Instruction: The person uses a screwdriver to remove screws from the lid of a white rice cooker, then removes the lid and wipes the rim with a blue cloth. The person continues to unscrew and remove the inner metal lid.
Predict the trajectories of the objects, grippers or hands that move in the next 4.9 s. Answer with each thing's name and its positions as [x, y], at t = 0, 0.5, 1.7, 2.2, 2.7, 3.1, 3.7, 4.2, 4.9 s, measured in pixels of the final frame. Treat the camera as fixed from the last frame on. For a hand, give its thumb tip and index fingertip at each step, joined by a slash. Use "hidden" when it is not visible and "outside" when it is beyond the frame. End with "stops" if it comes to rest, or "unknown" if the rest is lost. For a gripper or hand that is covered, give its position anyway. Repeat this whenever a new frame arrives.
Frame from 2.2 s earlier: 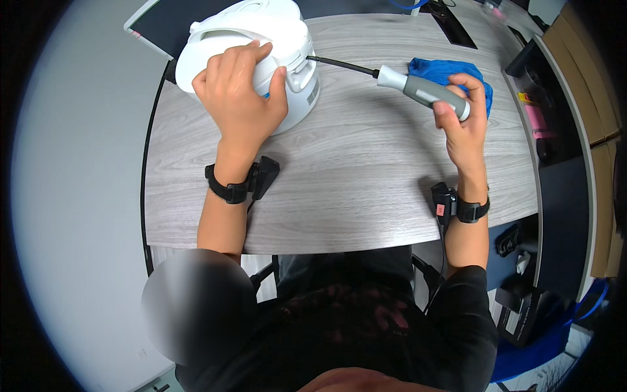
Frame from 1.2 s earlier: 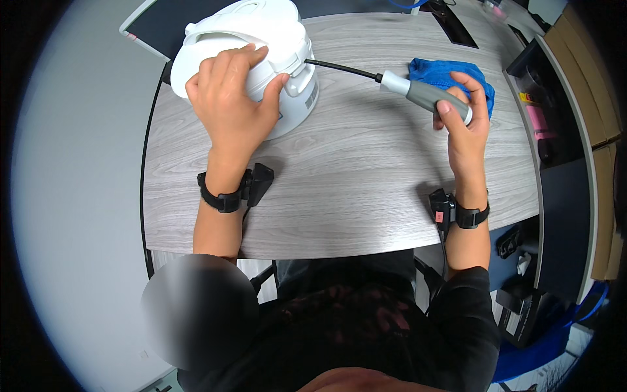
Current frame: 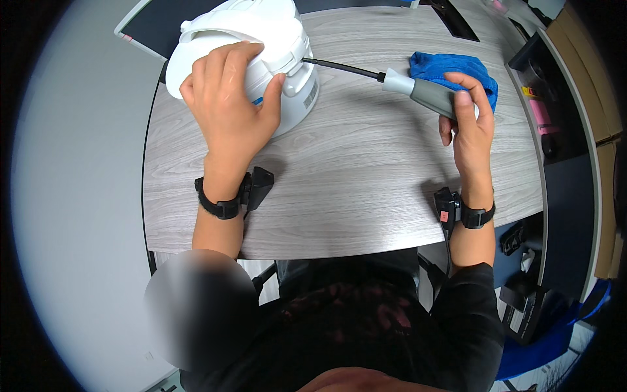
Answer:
white rice cooker body: [277, 88] [277, 87] [277, 86] [274, 82] [253, 74] stops
gray-handled screwdriver: [406, 84] [406, 84] [402, 86] [400, 88] [403, 82] [405, 81] [467, 71] [522, 149] [507, 129]
left hand: [282, 76]/[262, 47] [280, 75]/[263, 45] [280, 75]/[261, 47] [295, 71]/[305, 47] [293, 57]/[299, 53] [298, 56]/[303, 49] [361, 93]/[351, 92] [476, 145]/[477, 141] [466, 141]/[464, 125]
right hand: [446, 94]/[441, 78] [440, 99]/[446, 74] [440, 93]/[439, 73] [439, 91]/[442, 66] [431, 103]/[441, 71] [435, 102]/[444, 78] [503, 94]/[496, 85] [518, 181]/[522, 156] [510, 158]/[510, 137]

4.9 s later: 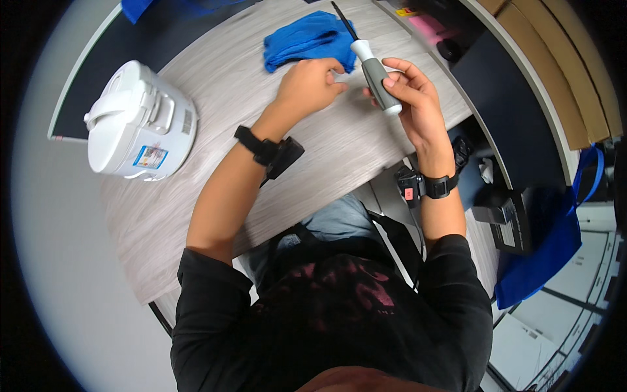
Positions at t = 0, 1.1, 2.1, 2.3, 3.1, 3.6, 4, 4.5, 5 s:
white rice cooker body: [155, 125] [157, 128] [169, 117] stops
white rice cooker lid: [116, 116] [110, 120] [143, 82] stops
gray-handled screwdriver: [366, 56] [250, 64] [231, 62] stops
white plastic hinge cover: [161, 111] [167, 114] [178, 123] [180, 121] [170, 127] [162, 130] [153, 135] [150, 154] [153, 148]
left hand: [344, 89]/[338, 76] [159, 134]/[126, 123] [129, 116]/[128, 114] [133, 131]/[129, 128] [160, 135]/[157, 131] [160, 134]/[158, 130] [160, 138]/[157, 134] [167, 150]/[161, 146] [180, 144]/[178, 133]
right hand: [383, 79]/[379, 61] [262, 68]/[262, 64] [204, 102]/[199, 96] [202, 109]/[198, 101] [194, 108]/[194, 103] [195, 107]/[196, 104] [192, 114]/[191, 105] [202, 127]/[195, 119] [215, 119]/[210, 109]

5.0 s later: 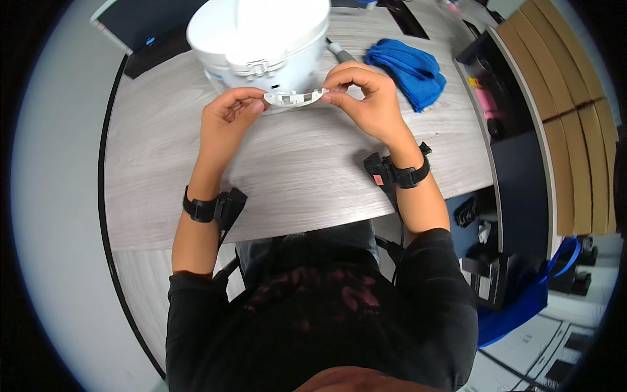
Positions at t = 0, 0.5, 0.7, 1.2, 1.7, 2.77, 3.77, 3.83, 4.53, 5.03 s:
white rice cooker body: [265, 67] [265, 67] [265, 67] [265, 67] [274, 66] [254, 89] stops
white rice cooker lid: [259, 24] [259, 24] [259, 24] [259, 24] [257, 16] [242, 37] stops
white plastic hinge cover: [295, 98] [381, 106] [386, 101] stops
left hand: [261, 104]/[264, 92] [360, 129]/[363, 104] [369, 133]/[371, 111] [345, 108]/[350, 78] [285, 61]/[292, 37] [207, 96]/[165, 56] [207, 100]/[160, 58] [206, 100]/[161, 57] [203, 96]/[169, 49] [202, 96]/[160, 54]
right hand: [320, 101]/[322, 89] [386, 116]/[389, 113] [390, 115]/[390, 112] [371, 82]/[374, 71] [335, 22]/outside [308, 58]/outside [308, 59]/outside [308, 58]/outside [315, 53]/outside [303, 50]/outside

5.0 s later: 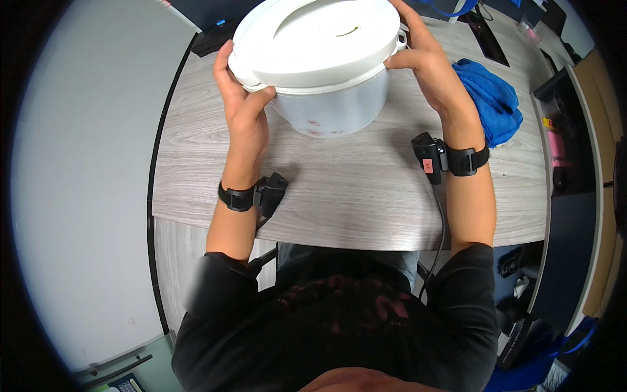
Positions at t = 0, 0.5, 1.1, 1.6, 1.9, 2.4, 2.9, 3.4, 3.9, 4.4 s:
white rice cooker body: [323, 94] [322, 97] [327, 105] [328, 107] [327, 108] [320, 85] stops
white rice cooker lid: [315, 35] [312, 37] [315, 43] [318, 42] [318, 41] [325, 30] [270, 17] [140, 118] [181, 149] [191, 147]
left hand: [271, 91]/[230, 41] [267, 88]/[224, 43] [259, 88]/[224, 44] [257, 90]/[235, 45] [255, 87]/[234, 43] [253, 73]/[226, 34] [205, 69]/[184, 24] [120, 163]/[147, 135] [177, 165]/[179, 160] [183, 160]/[181, 152]
right hand: [382, 61]/[387, 2] [372, 72]/[390, 6] [379, 86]/[385, 3] [384, 83]/[383, 3] [384, 81]/[384, 2] [399, 65]/outside [362, 52]/outside [186, 99]/[171, 43] [234, 113]/[233, 93] [238, 118]/[241, 101]

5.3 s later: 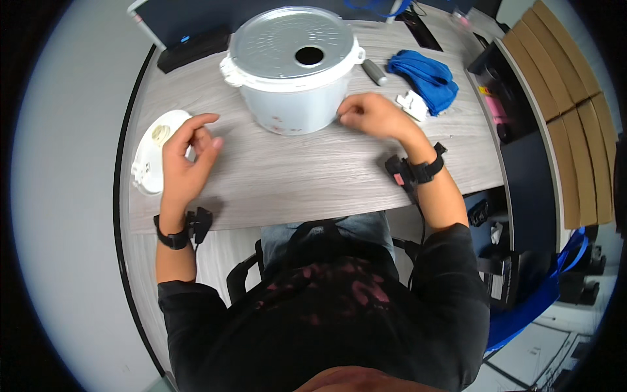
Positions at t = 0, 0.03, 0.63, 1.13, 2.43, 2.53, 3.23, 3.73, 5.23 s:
gray-handled screwdriver: [368, 67] [368, 67] [366, 67] [367, 66] [294, 9] [283, 4] outside outside [292, 0]
left hand: [222, 137]/[220, 116] [233, 134]/[231, 109] [296, 95]/[293, 74] [306, 93]/[297, 75] [298, 63]/[305, 65] [292, 56]/[299, 54] [304, 69]/[312, 63] [297, 71]/[304, 66] [300, 71]/[299, 69]
right hand: [345, 114]/[345, 112] [354, 105]/[354, 103] [376, 87]/[378, 77] [375, 81]/[381, 75] outside [261, 4]/[275, 3] outside/[299, 9] outside/[294, 10] [276, 12]/outside

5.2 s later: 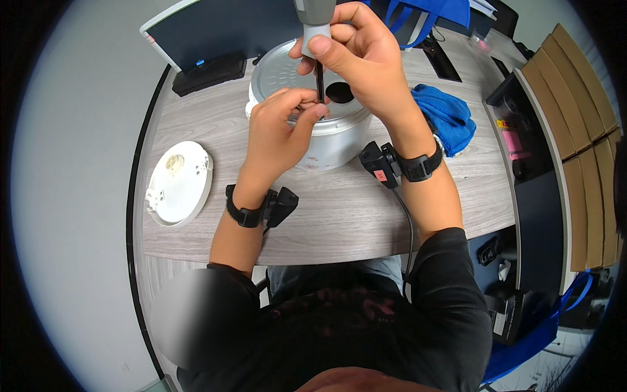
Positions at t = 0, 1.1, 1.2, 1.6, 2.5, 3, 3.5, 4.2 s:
left hand: [321, 105]/[321, 102] [326, 107]/[322, 98] [325, 108]/[325, 96] [325, 109]/[318, 107] [315, 126]/[313, 111] stops
right hand: [298, 46]/[308, 24] [287, 58]/[294, 23] [294, 54]/[296, 19] [287, 57]/[296, 35] [293, 53]/[291, 21] [302, 41]/[298, 10] [306, 39]/[304, 7] [305, 41]/[304, 7]

